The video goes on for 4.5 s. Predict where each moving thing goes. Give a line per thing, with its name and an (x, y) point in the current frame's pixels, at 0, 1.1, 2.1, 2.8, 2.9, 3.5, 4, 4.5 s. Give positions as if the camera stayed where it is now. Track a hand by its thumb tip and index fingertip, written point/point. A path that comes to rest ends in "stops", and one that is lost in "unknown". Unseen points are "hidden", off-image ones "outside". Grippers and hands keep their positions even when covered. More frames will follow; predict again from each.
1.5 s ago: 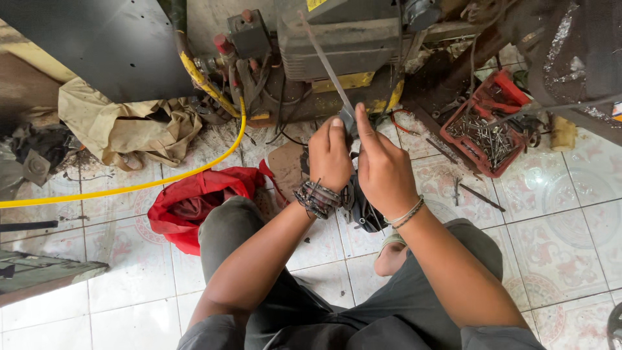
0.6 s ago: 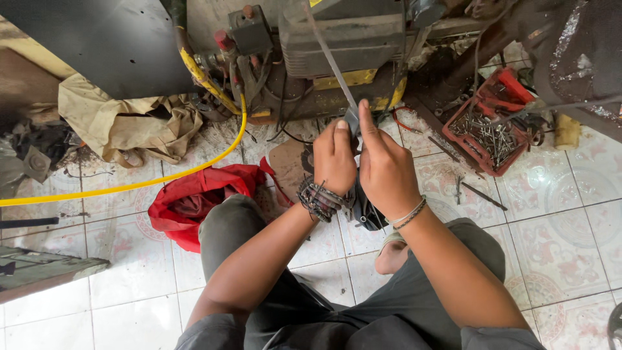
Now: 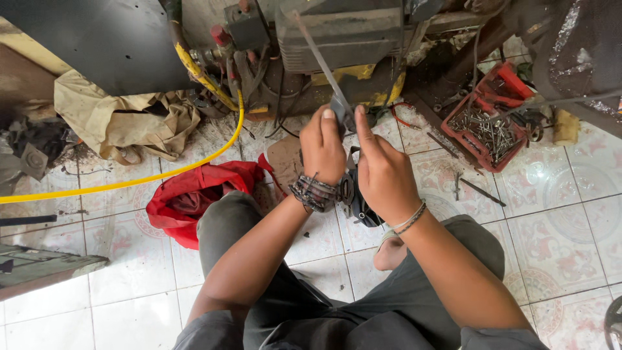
curved gray brake shoe: (342, 110) (340, 109) (355, 116) (339, 106) (351, 115) (342, 107) (331, 101) (331, 102)
left hand: (325, 111)/(341, 108) (323, 112)/(340, 111) (335, 117)/(355, 110) (319, 110)/(336, 103) (332, 116)/(351, 112) (325, 112)/(342, 108) (314, 108)/(326, 101) (317, 110)/(334, 115)

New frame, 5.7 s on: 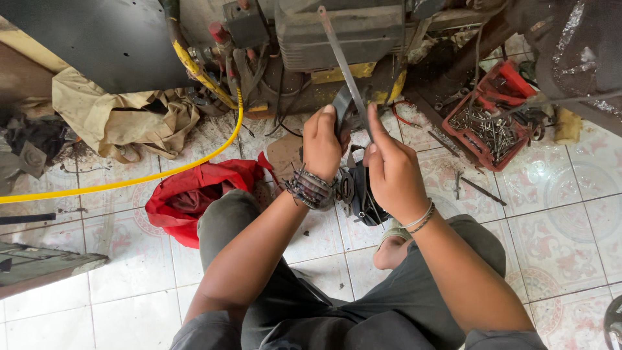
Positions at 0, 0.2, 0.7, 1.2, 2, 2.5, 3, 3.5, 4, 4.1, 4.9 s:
thin metal hacksaw blade: (344, 66) (334, 65) (329, 70) (325, 68) (319, 78) (326, 70) (322, 76) (321, 67) (318, 69) (318, 67) (320, 76)
curved gray brake shoe: (342, 104) (339, 103) (344, 111) (337, 102) (326, 96) (342, 104) (332, 95) (334, 96) (335, 99) (336, 100) (329, 96)
left hand: (327, 107)/(348, 123) (321, 107)/(339, 126) (332, 111)/(345, 120) (323, 105)/(339, 121) (306, 103)/(327, 111) (324, 107)/(341, 121) (315, 101)/(331, 116) (320, 102)/(334, 109) (321, 103)/(335, 114) (321, 105)/(338, 121) (312, 103)/(330, 117)
right hand: (379, 145)/(372, 107) (375, 149)/(365, 111) (371, 151)/(356, 111) (367, 152)/(352, 110) (367, 159)/(348, 117) (368, 154)/(353, 112) (368, 159)/(350, 117) (368, 152)/(350, 110) (367, 153)/(348, 109) (366, 152)/(348, 108) (366, 160)/(347, 117)

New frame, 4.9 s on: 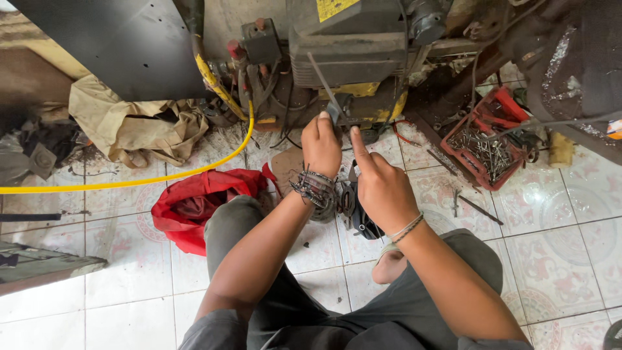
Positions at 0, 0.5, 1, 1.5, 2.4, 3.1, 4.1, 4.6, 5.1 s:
thin metal hacksaw blade: (329, 91) (329, 80) (327, 91) (401, 70) (367, 81) (375, 70) (355, 94) (348, 97) (350, 88)
curved gray brake shoe: (335, 111) (345, 117) (333, 110) (343, 106) (360, 106) (361, 104) (346, 118) (350, 114) (357, 123)
left hand: (319, 117)/(335, 131) (329, 118)/(345, 132) (316, 113)/(330, 131) (324, 110)/(354, 114) (354, 136)/(354, 115) (350, 143)/(350, 119) (333, 120)/(349, 133) (332, 120)/(344, 137) (341, 117)/(352, 142)
right hand: (369, 170)/(353, 129) (367, 160)/(354, 118) (370, 167)/(353, 128) (405, 146)/(411, 109) (405, 144)/(397, 113) (411, 140)/(407, 109) (383, 158)/(376, 126) (378, 154)/(355, 155) (377, 149)/(356, 159)

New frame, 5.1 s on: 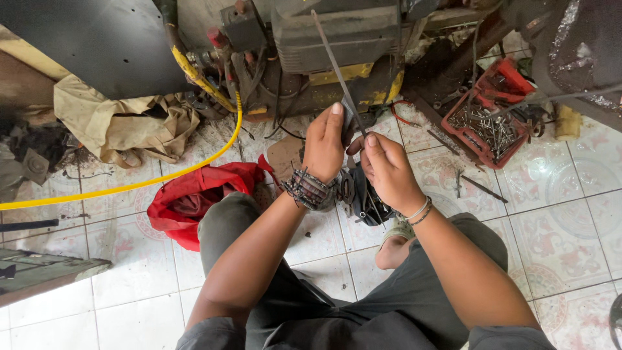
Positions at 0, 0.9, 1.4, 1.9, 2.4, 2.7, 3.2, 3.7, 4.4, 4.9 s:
thin metal hacksaw blade: (338, 73) (345, 75) (327, 87) (329, 85) (333, 79) (326, 86) (340, 69) (329, 79) (334, 78) (340, 75)
curved gray brake shoe: (348, 111) (360, 111) (332, 94) (334, 96) (341, 103) (330, 95) (356, 112) (338, 101) (343, 102) (354, 110)
left hand: (330, 105)/(344, 131) (343, 112)/(355, 135) (314, 96)/(332, 120) (314, 99)/(336, 125) (326, 97)/(343, 122) (309, 96)/(333, 119) (338, 108)/(349, 134) (322, 101)/(340, 124) (327, 100)/(343, 123) (339, 106)/(348, 130)
right hand: (371, 137)/(349, 150) (371, 132)/(355, 156) (357, 141)/(351, 174) (355, 141)/(348, 173) (362, 135)/(354, 169) (356, 141)/(350, 175) (367, 129)/(358, 163) (357, 137)/(349, 170) (362, 132)/(353, 167) (366, 130)/(356, 162)

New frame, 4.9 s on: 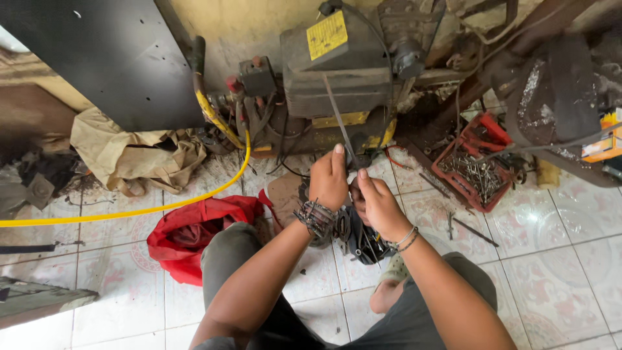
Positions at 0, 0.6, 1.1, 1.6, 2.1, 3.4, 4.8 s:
curved gray brake shoe: (352, 152) (353, 149) (341, 147) (353, 151) (336, 144) (359, 150) (359, 155)
left hand: (338, 148)/(346, 169) (337, 146)/(348, 169) (329, 143)/(339, 166) (339, 150)/(347, 174) (320, 144)/(338, 158) (343, 151)/(350, 173) (344, 155)/(351, 173)

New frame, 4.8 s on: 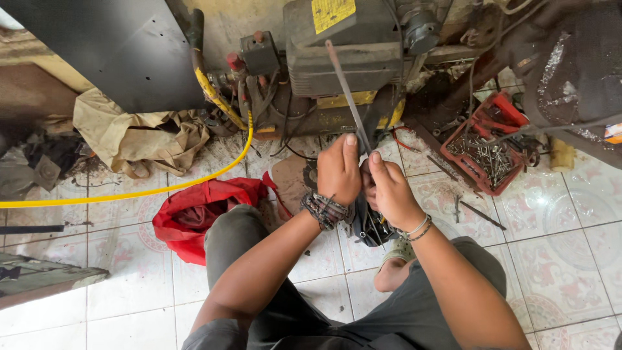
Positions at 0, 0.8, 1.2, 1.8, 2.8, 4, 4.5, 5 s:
thin metal hacksaw blade: (349, 95) (354, 93) (353, 94) (352, 97) (345, 104) (353, 96) (342, 103) (339, 105)
curved gray brake shoe: (365, 136) (371, 129) (368, 128) (366, 130) (356, 124) (371, 131) (355, 129) (349, 121)
left hand: (349, 137)/(356, 156) (356, 135)/(358, 152) (350, 133)/(355, 151) (348, 133)/(356, 154) (333, 125)/(349, 146) (354, 138)/(358, 157) (330, 126)/(345, 147) (325, 122)/(343, 146)

